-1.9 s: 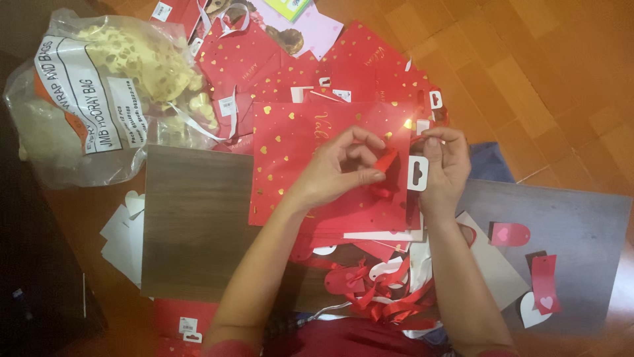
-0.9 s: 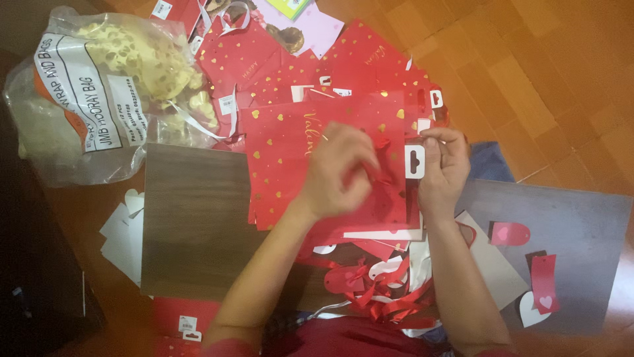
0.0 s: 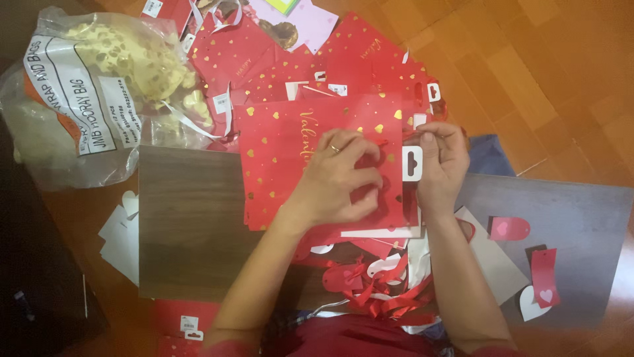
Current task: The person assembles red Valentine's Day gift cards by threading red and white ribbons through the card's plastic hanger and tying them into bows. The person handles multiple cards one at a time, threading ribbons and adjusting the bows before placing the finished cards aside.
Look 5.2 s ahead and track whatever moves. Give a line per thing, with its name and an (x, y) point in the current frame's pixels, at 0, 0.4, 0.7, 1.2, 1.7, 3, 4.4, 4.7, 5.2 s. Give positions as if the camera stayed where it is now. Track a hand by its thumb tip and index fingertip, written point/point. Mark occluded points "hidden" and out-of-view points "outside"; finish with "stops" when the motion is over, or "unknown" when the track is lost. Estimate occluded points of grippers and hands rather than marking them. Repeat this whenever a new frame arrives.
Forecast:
red satin ribbon: (381, 155) (380, 159) (372, 167) (379, 163) (380, 164) (388, 162) (384, 154) (384, 158) (383, 163)
left hand: (373, 191)/(371, 187) (374, 195)/(369, 188) (357, 164)/(361, 147) (361, 149)/(367, 142) (365, 154)/(384, 131) (380, 155)/(375, 145) (388, 163)/(382, 141) (383, 161)/(378, 146) (384, 159)/(379, 150)
right hand: (426, 134)/(424, 130) (429, 135)/(427, 130) (433, 131)/(430, 128) (463, 125)/(458, 120) (426, 141)/(416, 139) (403, 151)/(405, 145) (391, 155)/(388, 148) (392, 157)/(386, 152) (394, 164)/(390, 159)

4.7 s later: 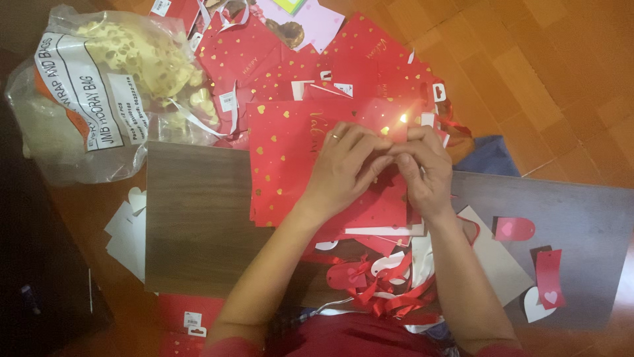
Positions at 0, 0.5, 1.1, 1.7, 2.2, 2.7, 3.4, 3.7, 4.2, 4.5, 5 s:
red gift bag with gold hearts: (329, 164) (330, 163) (329, 163) (329, 162) (328, 163) (328, 163) (330, 162) (330, 162) (338, 157) (438, 73) (478, 41)
red satin ribbon: (389, 157) (388, 161) (388, 162) (383, 162) (382, 160) (385, 163) (389, 161) (392, 162) (405, 160) (488, 122) (482, 83)
left hand: (389, 159)/(384, 144) (390, 157)/(385, 148) (387, 156)/(383, 149) (369, 138)/(370, 136) (386, 149)/(373, 141) (376, 147)/(377, 140) (366, 142)/(370, 133) (366, 144)/(371, 137) (368, 163)/(381, 155) (380, 163)/(380, 142) (411, 210)/(431, 184)
right hand: (398, 155)/(392, 151) (399, 162)/(395, 157) (400, 163)/(397, 161) (417, 148)/(431, 106) (420, 144)/(411, 136) (394, 154)/(392, 148) (419, 129)/(419, 137) (440, 122)/(433, 119) (413, 143)/(422, 119) (507, 112)/(529, 100) (503, 83)/(534, 59)

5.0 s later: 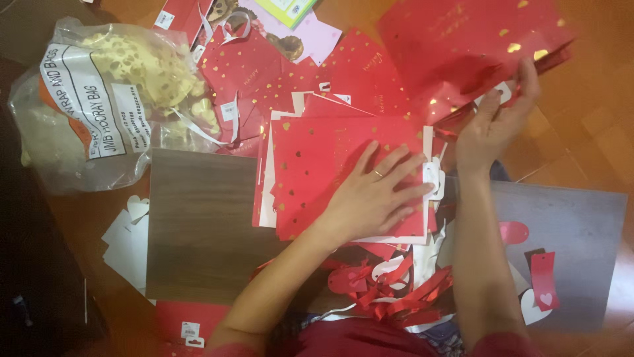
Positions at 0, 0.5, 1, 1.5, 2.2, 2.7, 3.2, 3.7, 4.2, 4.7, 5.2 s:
red gift bag with gold hearts: (474, 48) (378, 88) stops
red satin ribbon: hidden hidden (475, 261) (468, 259) (450, 263) (453, 265) (450, 264) (411, 183) (387, 173) (384, 179) (399, 192)
left hand: (412, 211)/(430, 185) (411, 202)/(426, 183) (407, 198)/(413, 189) (392, 183)/(403, 177) (420, 208)/(397, 185) (417, 220)/(404, 183) (414, 211)/(405, 188) (392, 168)/(383, 171) (341, 133)/(338, 140) (356, 145)/(361, 132) (392, 166)/(389, 147)
right hand: (497, 87)/(527, 64) (465, 91)/(480, 60) (461, 201)/(465, 193) (452, 186)/(463, 183) (436, 188)/(443, 184) (424, 199)/(434, 194) (424, 202)/(424, 190) (427, 192)/(430, 175) (426, 190)/(456, 147) (426, 203)/(411, 190) (443, 162)/(437, 157)

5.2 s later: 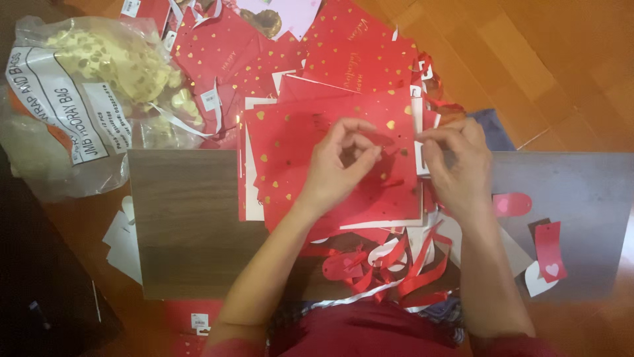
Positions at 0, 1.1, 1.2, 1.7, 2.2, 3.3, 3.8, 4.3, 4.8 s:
red satin ribbon: (381, 177) (375, 195) (376, 196) (371, 200) (382, 173) (402, 169) (403, 167) (401, 165) (388, 166)
left hand: (374, 150)/(370, 130) (373, 158)/(361, 138) (377, 158)/(365, 138) (383, 161)/(380, 141) (367, 150)/(380, 140) (387, 170)/(396, 154) (384, 163)/(395, 150) (377, 154)/(386, 146) (387, 187)/(390, 158)
right hand: (428, 141)/(421, 136) (394, 162)/(394, 144) (393, 159)/(396, 143) (403, 168)/(402, 153) (411, 148)/(410, 140) (466, 124)/(455, 118) (479, 125)/(469, 121) (463, 169)/(434, 143) (392, 235)/(393, 202)

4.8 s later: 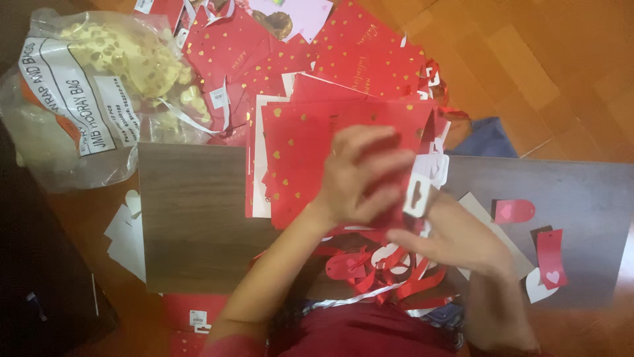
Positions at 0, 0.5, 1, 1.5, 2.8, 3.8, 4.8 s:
red satin ribbon: (399, 167) (385, 167) (383, 175) (382, 183) hidden hidden hidden
red satin ribbon: hidden hidden hidden hidden hidden (419, 267) (421, 248)
left hand: (398, 188)/(402, 158) (369, 199)/(378, 157) (362, 208)/(366, 163) (356, 205)/(360, 164) (364, 150)/(368, 119) (356, 149)/(362, 135) (365, 152)/(374, 135)
right hand: (399, 235)/(401, 203) (422, 221)/(416, 189) (389, 183)/(387, 160) (443, 186)/(440, 166) (383, 216)/(377, 191) (434, 233)/(441, 233) (394, 158)/(393, 166)

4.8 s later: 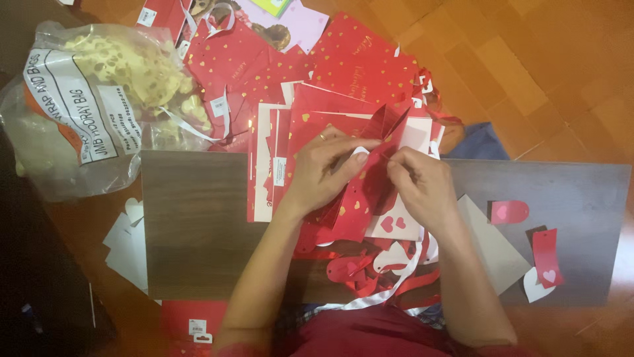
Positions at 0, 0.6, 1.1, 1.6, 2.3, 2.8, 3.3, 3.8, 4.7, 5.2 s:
red gift bag with gold hearts: (342, 178) (344, 179) (344, 178) (345, 177) (343, 176) (329, 163) stops
red satin ribbon: (421, 248) (423, 245) (418, 241) (414, 235) (395, 190) (455, 229) (393, 194) (394, 191) (442, 160) (421, 176)
left hand: (366, 156)/(374, 140) (364, 156)/(379, 144) (368, 162)/(374, 149) (368, 161)/(357, 157) (365, 147)/(362, 143) (344, 135)/(345, 130) (343, 134)/(346, 133) (345, 133)/(347, 133) (345, 133)/(347, 132) (342, 175)/(338, 145)
right hand: (393, 163)/(392, 170) (389, 160)/(386, 175) (410, 152)/(387, 173) (391, 156)/(388, 162) (408, 210)/(401, 206) (569, 310)/(566, 314) (404, 162)/(404, 139) (415, 227)/(411, 214) (434, 238)/(440, 230) (378, 187)/(385, 187)

